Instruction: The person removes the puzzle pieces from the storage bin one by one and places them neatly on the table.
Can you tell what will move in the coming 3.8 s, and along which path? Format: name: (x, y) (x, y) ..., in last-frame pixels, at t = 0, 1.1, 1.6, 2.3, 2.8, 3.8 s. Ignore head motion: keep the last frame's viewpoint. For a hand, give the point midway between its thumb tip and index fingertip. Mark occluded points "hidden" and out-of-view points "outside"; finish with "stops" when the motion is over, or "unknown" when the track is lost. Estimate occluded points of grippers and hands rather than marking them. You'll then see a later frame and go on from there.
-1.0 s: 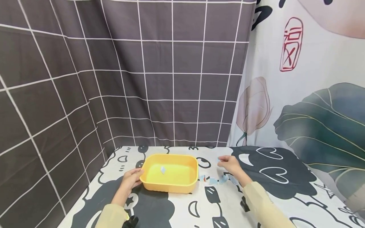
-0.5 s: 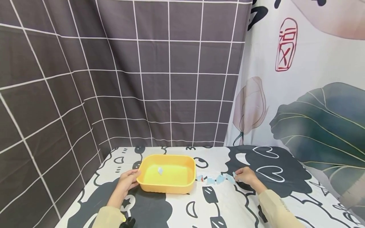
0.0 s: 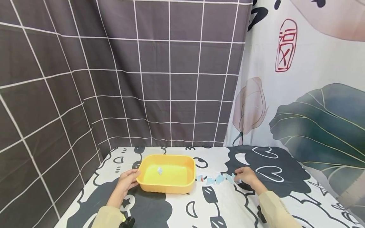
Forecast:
pale blue-white puzzle piece: (160, 170) (160, 170) (160, 170) hidden hidden (156, 161)
right hand: (238, 177) (187, 160) (167, 165) (161, 168) (161, 172) (158, 163)

